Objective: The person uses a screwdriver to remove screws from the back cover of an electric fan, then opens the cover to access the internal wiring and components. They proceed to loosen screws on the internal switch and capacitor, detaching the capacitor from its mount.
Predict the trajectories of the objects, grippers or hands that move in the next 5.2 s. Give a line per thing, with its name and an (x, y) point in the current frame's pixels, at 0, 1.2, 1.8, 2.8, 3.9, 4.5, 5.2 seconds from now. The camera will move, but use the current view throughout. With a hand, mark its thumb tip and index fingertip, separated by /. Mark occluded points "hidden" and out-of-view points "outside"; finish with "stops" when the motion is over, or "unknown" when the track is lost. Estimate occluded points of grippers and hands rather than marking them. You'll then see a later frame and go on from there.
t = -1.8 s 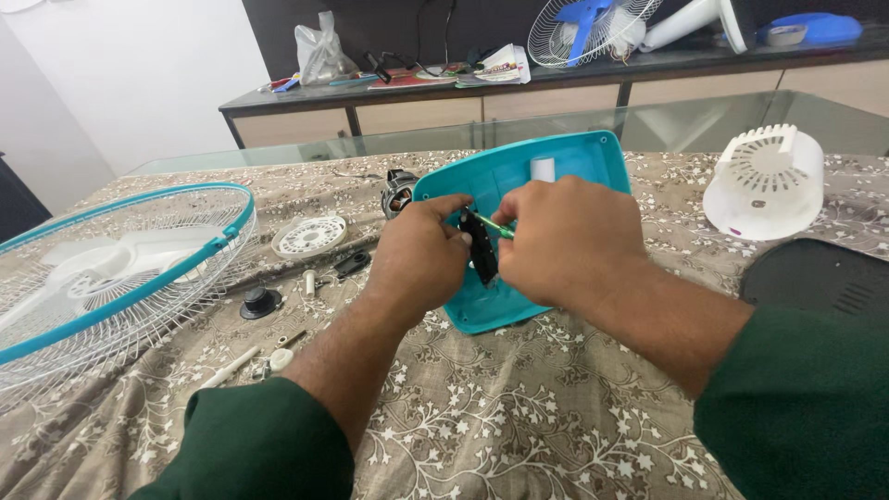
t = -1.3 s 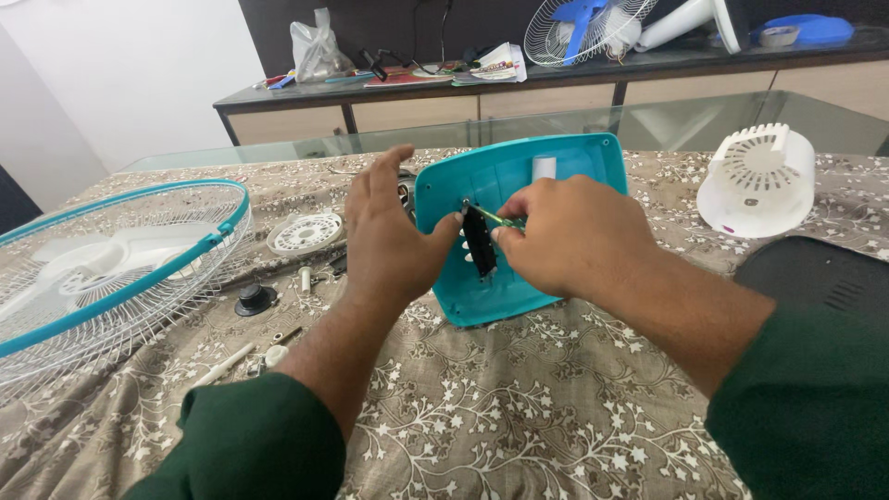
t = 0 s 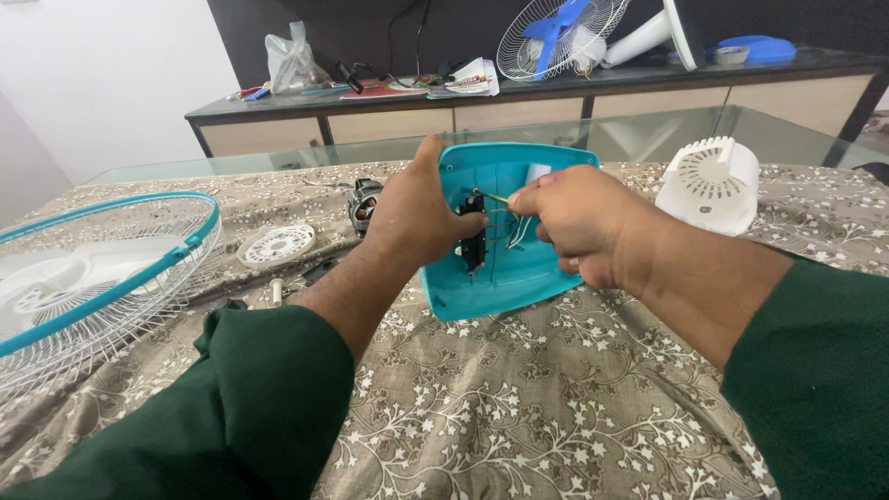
green-handled screwdriver: (511, 201) (503, 200) (512, 207) (480, 295) (491, 256) (503, 221) (495, 214)
left hand: (483, 227)/(439, 151) (476, 230)/(437, 165) (475, 228)/(435, 167) (463, 262)/(468, 273) (455, 225)/(431, 206) (459, 233)/(429, 189) (452, 238)/(418, 182)
right hand: (508, 201)/(511, 210) (505, 201)/(529, 186) (502, 216)/(517, 195) (487, 306)/(484, 312) (492, 243)/(483, 269) (501, 211)/(471, 225) (499, 231)/(494, 216)

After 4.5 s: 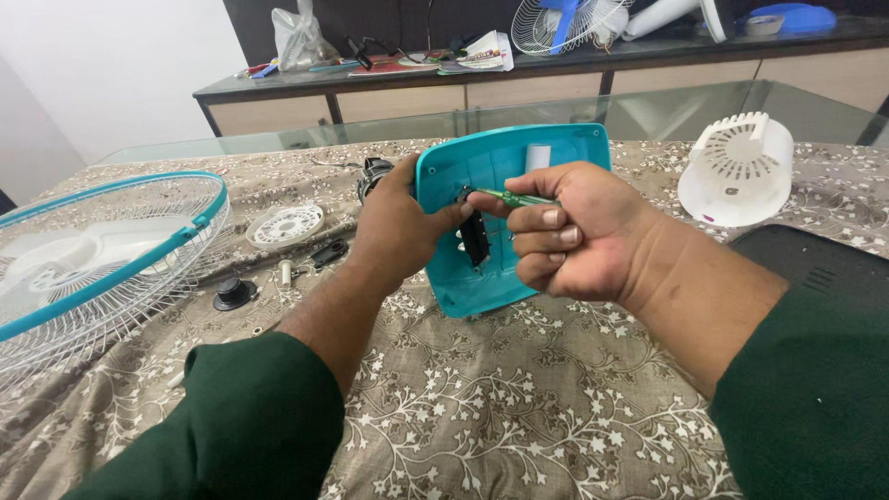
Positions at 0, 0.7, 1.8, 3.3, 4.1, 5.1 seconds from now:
green-handled screwdriver: (514, 199) (505, 191) (497, 230) (516, 238) (506, 219) (506, 236)
left hand: (468, 212)/(436, 166) (461, 217)/(426, 158) (457, 223)/(423, 185) (457, 227)/(419, 178) (458, 228)/(414, 169) (459, 224)/(405, 142)
right hand: (512, 188)/(480, 203) (509, 209)/(504, 193) (496, 213)/(489, 237) (504, 217)/(503, 234) (493, 199)/(493, 217) (468, 209)/(487, 226)

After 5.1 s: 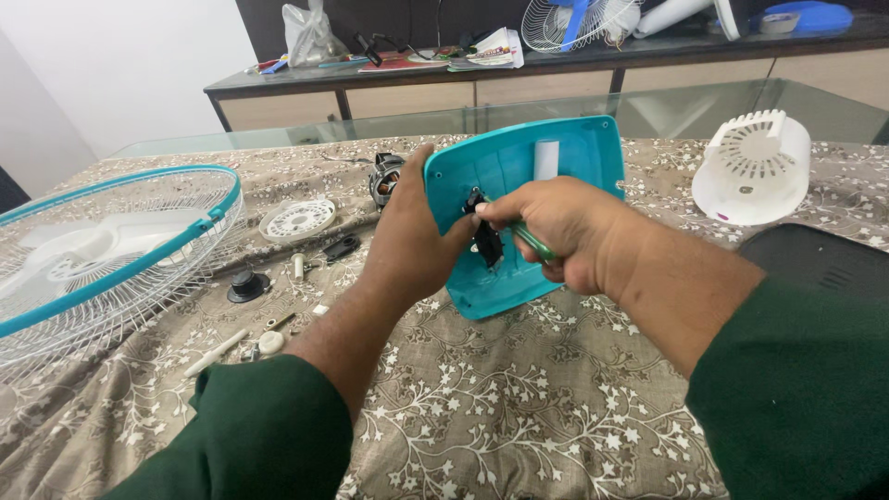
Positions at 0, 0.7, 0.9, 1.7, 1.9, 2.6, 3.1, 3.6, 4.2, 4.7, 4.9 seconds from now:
green-handled screwdriver: (522, 235) (514, 221) (505, 204) (517, 209) (505, 224) (506, 217) (510, 205) (515, 202) (541, 223) (593, 219) (580, 230)
left hand: (475, 222)/(422, 139) (487, 201)/(481, 189) (481, 198)/(475, 187) (491, 199)/(492, 183) (483, 199)/(486, 194) (488, 204)/(491, 185) (485, 197)/(476, 195) (484, 202)/(470, 184) (478, 202)/(479, 186) (486, 190)/(474, 184) (494, 196)/(482, 189)
right hand: (485, 207)/(503, 224) (510, 187)/(491, 217) (538, 193)/(492, 212) (510, 188)/(515, 213) (505, 194)/(500, 221) (511, 192)/(510, 221) (514, 176)/(494, 222) (514, 175)/(509, 204) (526, 212)/(532, 228) (586, 240)/(586, 241) (584, 258)/(588, 255)

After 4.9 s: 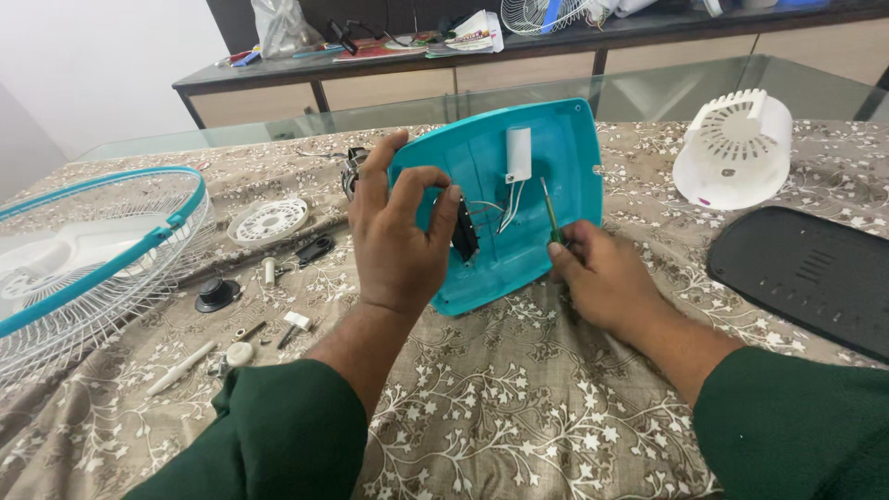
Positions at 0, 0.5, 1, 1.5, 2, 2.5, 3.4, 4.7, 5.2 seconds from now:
green-handled screwdriver: (551, 219) (547, 231) (537, 237) (547, 227) (559, 221) (554, 219) (524, 225) (521, 210) (515, 200)
teal fan base: (497, 204) (495, 205) (495, 205) (495, 205) (481, 204) (464, 206) (465, 195) stops
left hand: (455, 189)/(442, 183) (307, 311)/(300, 310) (261, 363)/(254, 353) (381, 297)/(348, 266) (393, 261)/(386, 250) (418, 257)/(396, 238) (477, 207)/(478, 165) (476, 206)/(488, 174) (490, 180)/(490, 174)
right hand: (556, 248)/(561, 244) (545, 257)/(556, 252) (541, 264)/(552, 257) (552, 255)/(558, 256) (563, 248)/(562, 252) (561, 235)/(563, 248) (527, 215)/(507, 246) (525, 199)/(504, 222) (517, 213)/(532, 209)

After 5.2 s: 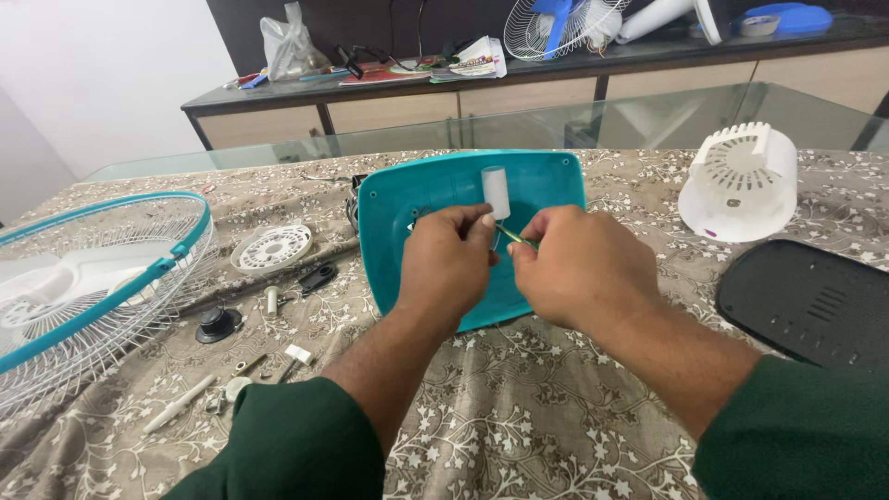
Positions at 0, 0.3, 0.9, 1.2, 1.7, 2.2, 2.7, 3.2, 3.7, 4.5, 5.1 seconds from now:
green-handled screwdriver: (517, 240) (513, 245) (517, 270) (508, 278) (511, 263) (514, 265) (507, 272) (510, 272) (513, 272) (503, 261) (508, 264)
white cylindrical capacitor: (496, 192) (488, 192) (492, 188) (495, 190) (489, 189) (490, 191) (499, 195) (498, 195) (502, 195) (493, 212) (472, 238)
left hand: (491, 220)/(492, 212) (494, 215)/(490, 214) (495, 215)/(495, 210) (502, 217)/(495, 210) (491, 219)/(489, 210) (491, 222)/(482, 209) (492, 226)/(474, 215) (501, 219)/(475, 214) (502, 218)/(480, 214) (471, 227)/(455, 204) (491, 234)/(491, 255)
right hand: (518, 255)/(534, 249) (502, 249)/(520, 262) (515, 249)/(503, 261) (504, 247)/(497, 257) (523, 260)/(512, 253) (533, 249)/(515, 256) (524, 271)/(510, 268) (531, 275)/(501, 277) (535, 274)/(508, 276) (523, 260)/(513, 270) (512, 269)/(507, 265)

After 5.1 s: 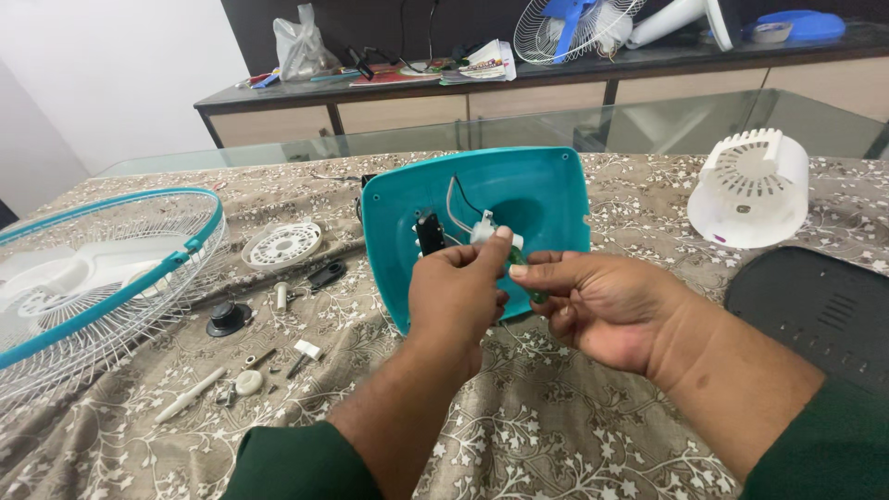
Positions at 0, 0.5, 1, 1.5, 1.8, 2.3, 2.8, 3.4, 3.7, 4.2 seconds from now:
green-handled screwdriver: (520, 262) (528, 265) (518, 255) (516, 258) (517, 265) (466, 306) (401, 327) stops
left hand: (503, 233)/(502, 254) (502, 228)/(506, 240) (503, 217)/(508, 241) (492, 226)/(518, 229) (501, 226)/(512, 238) (459, 262)/(485, 268) (395, 305)/(417, 305) stops
right hand: (524, 268)/(518, 264) (534, 248)/(526, 263) (537, 250)/(527, 260) (536, 253)/(528, 261) (530, 263)/(533, 269) (515, 240)/(527, 242) (489, 228)/(508, 230) (506, 217)/(515, 221) (506, 224)/(515, 218) (498, 228)/(511, 220)

